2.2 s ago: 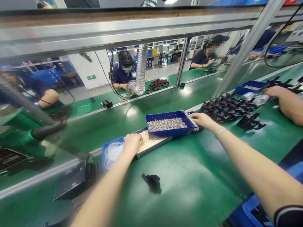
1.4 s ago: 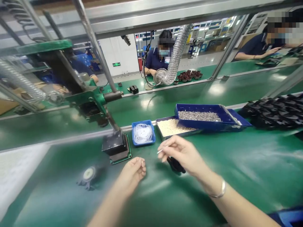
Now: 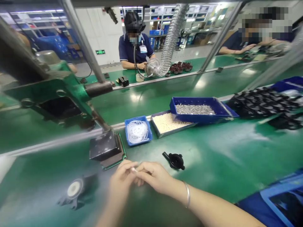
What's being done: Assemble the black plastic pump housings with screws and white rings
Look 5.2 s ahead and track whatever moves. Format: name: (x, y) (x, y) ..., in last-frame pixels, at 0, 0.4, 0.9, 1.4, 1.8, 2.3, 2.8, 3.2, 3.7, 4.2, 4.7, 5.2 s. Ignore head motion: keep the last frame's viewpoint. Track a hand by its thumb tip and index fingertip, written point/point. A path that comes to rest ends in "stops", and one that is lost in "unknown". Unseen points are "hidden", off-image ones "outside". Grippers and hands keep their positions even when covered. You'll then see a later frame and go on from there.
black pump cover with spout: (176, 161) (176, 161) (145, 173) (134, 162) (132, 162) (132, 163) (132, 164) (135, 161) (138, 177) (140, 162) (140, 159) (129, 167)
black pump housing with white rotor: (75, 190) (75, 190) (75, 190) (75, 190) (75, 190) (75, 190) (75, 190) (75, 190) (75, 190) (95, 189) (131, 185) (131, 184)
small shaft pin: (135, 170) (181, 156) (146, 177) (140, 155) (136, 161) (136, 165) (136, 165) (136, 162) (137, 198) (133, 178) (131, 173) hidden
small cream bushing: (133, 169) (180, 154) (144, 176) (139, 152) (135, 161) (134, 164) (135, 164) hidden hidden hidden hidden hidden
left hand: (137, 170)/(136, 164) (151, 183)/(146, 163) (149, 183)/(148, 162) (126, 162)/(132, 154) (130, 164)/(128, 155) (134, 165)/(130, 154) (133, 169)/(133, 155) (133, 167)/(136, 154) (121, 199)/(124, 176) (98, 205)/(100, 176) (137, 196)/(128, 166) (132, 189)/(125, 164)
right hand: (136, 172)/(137, 178) (181, 161)/(182, 167) (147, 182)/(149, 187) (139, 159)/(141, 161) (139, 163)/(140, 167) (140, 166)/(141, 170) (141, 166)/(142, 172) (137, 162)/(139, 162) (137, 177)/(129, 176) (138, 163)/(134, 161) (135, 158)/(136, 159) (121, 167)/(126, 165)

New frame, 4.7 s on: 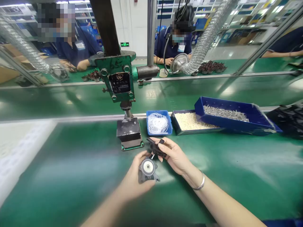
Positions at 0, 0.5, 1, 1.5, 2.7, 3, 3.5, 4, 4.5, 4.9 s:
black pump cover with spout: (158, 149) (145, 152) (148, 151) (155, 153) (162, 153) (156, 152) (159, 157) (148, 158) (148, 166) (148, 166)
black pump housing with white rotor: (148, 169) (148, 168) (148, 169) (148, 168) (148, 168) (148, 168) (148, 168) (148, 172) (145, 174) (145, 174)
left hand: (154, 179)/(147, 152) (150, 171)/(144, 149) (151, 172)/(144, 149) (150, 174)/(144, 150) (150, 173)/(147, 152) (150, 173)/(147, 151) (151, 173)/(147, 152) (153, 182)/(144, 150) (153, 181)/(147, 156) (153, 182)/(148, 162)
right hand: (158, 145)/(158, 147) (145, 149)/(148, 150) (148, 151)/(150, 150) (155, 153)/(157, 151) (162, 152)/(164, 151) (155, 150)/(158, 150) (159, 158)/(161, 155) (146, 158)/(151, 157) (144, 169)/(150, 165) (144, 169)/(153, 168)

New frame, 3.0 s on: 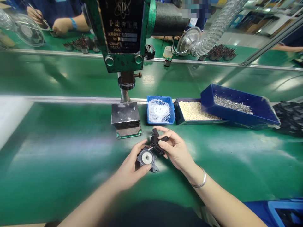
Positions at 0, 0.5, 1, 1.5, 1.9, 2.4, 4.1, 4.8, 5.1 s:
black pump cover with spout: (159, 144) (162, 149) (150, 152) (147, 158) (148, 158) (150, 160) (127, 105) (166, 154) (173, 157)
black pump housing with white rotor: (147, 159) (147, 159) (146, 163) (143, 166) (143, 168) (144, 172) (127, 115) (165, 162) (172, 164)
left hand: (150, 165)/(146, 141) (151, 165)/(147, 142) (151, 173)/(144, 140) (152, 172)/(147, 147) (151, 173)/(148, 153) (152, 173)/(147, 154) (136, 120)/(126, 101) (164, 170)/(164, 153) (166, 165)/(175, 154)
right hand: (159, 142)/(161, 141) (163, 151)/(164, 148) (149, 151)/(154, 150) (144, 161)/(151, 157) (144, 162)/(154, 160) (144, 163)/(155, 162) unknown

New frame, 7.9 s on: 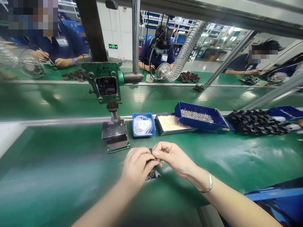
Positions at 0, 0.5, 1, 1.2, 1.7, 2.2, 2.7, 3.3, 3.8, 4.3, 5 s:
black pump housing with white rotor: (152, 173) (152, 173) (152, 173) (152, 173) (152, 173) (152, 173) (152, 173) (152, 173) (152, 173) (152, 173) (146, 173)
silver screw: hidden hidden (139, 155) (138, 157) (141, 160) (143, 164) hidden hidden hidden hidden (142, 166)
silver screw: hidden hidden hidden hidden hidden hidden hidden hidden (195, 109) (179, 135) (149, 173)
left hand: (157, 159)/(156, 159) (145, 157)/(146, 159) (137, 155)/(136, 156) (134, 157)/(136, 159) (136, 160)/(139, 160) (139, 164)/(145, 163) (142, 168)/(147, 167) (140, 168)/(144, 166) (141, 169)/(146, 168) (141, 171)/(145, 167) (149, 180)/(150, 161)
right hand: (154, 153)/(157, 157) (147, 152)/(151, 156) (147, 150)/(152, 152) (144, 153)/(149, 154) (150, 155)/(148, 155) (152, 156)/(145, 150) (192, 114)/(193, 113) (191, 117)/(192, 118) (198, 109)/(196, 109) (186, 133)/(183, 131) (153, 172)/(153, 173)

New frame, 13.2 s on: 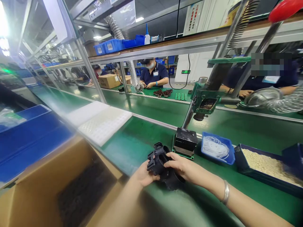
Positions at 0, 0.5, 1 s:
bunch of black pump housings: (162, 165) (156, 163) (167, 167)
left hand: (157, 160)/(160, 161) (134, 158)/(134, 154) (142, 161)/(142, 158)
right hand: (175, 168)/(163, 168) (163, 166)/(157, 167) (179, 173)/(166, 173)

